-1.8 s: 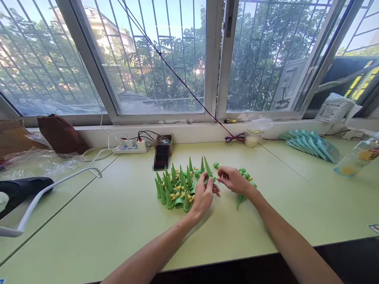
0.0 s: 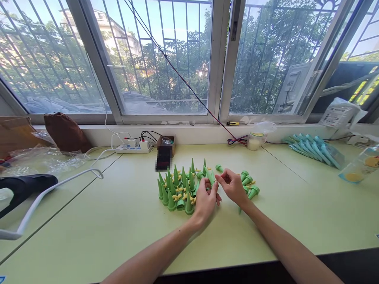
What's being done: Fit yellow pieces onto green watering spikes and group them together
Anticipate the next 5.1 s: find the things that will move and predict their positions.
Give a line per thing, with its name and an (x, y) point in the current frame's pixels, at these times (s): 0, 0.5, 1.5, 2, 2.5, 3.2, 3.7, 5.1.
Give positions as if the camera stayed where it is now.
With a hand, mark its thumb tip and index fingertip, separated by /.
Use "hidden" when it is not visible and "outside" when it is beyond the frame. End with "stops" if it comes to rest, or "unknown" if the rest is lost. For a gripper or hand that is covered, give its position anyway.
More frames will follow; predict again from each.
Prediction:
left hand: (220, 180)/(214, 184) (220, 180)/(213, 182) (217, 181)/(213, 179) (215, 178)/(211, 174) (213, 180)/(211, 173) (212, 183)/(215, 174) (212, 180)/(211, 174) (208, 172)/(205, 177)
right hand: (215, 175)/(222, 182) (215, 175)/(223, 182) (215, 175)/(221, 184) (212, 179)/(214, 178) (214, 177)/(217, 182) (217, 173)/(221, 184) (213, 177)/(217, 188) (214, 178)/(220, 187)

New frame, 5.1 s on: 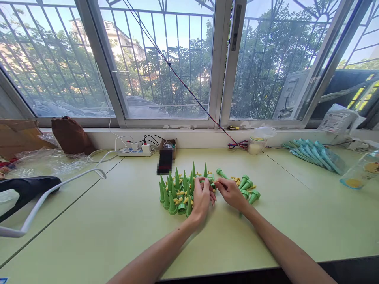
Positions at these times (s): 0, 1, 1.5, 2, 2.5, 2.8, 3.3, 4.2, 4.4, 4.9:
right hand: (215, 182)/(221, 191) (214, 184)/(221, 193) (213, 184)/(219, 193) stops

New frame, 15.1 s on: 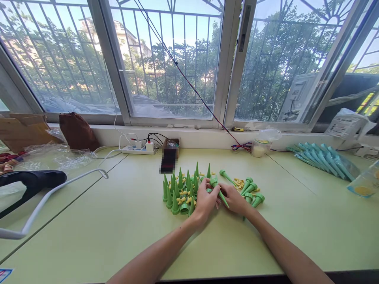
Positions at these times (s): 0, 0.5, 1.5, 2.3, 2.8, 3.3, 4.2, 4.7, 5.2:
left hand: (221, 184)/(214, 186) (223, 186)/(214, 186) (225, 186)/(215, 187) (222, 179)/(215, 185) (221, 179)/(216, 186) (220, 179)/(215, 186) (219, 177)/(215, 184) (219, 177)/(215, 185) (222, 181)/(219, 183)
right hand: (217, 194)/(220, 198) (218, 194)/(221, 198) (218, 192)/(221, 197) (215, 191)/(220, 198) (214, 191)/(220, 202) (213, 191)/(218, 203) (216, 189)/(219, 198) (219, 184)/(220, 197) (221, 181)/(228, 193)

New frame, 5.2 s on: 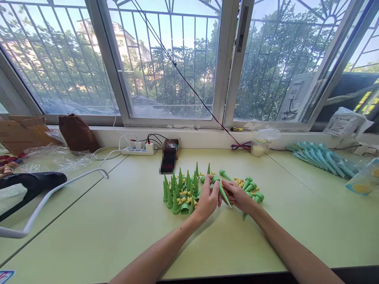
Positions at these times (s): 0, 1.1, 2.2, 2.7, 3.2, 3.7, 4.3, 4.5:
right hand: (221, 180)/(228, 193) (217, 180)/(218, 183) (220, 180)/(226, 190) (219, 181)/(225, 191) stops

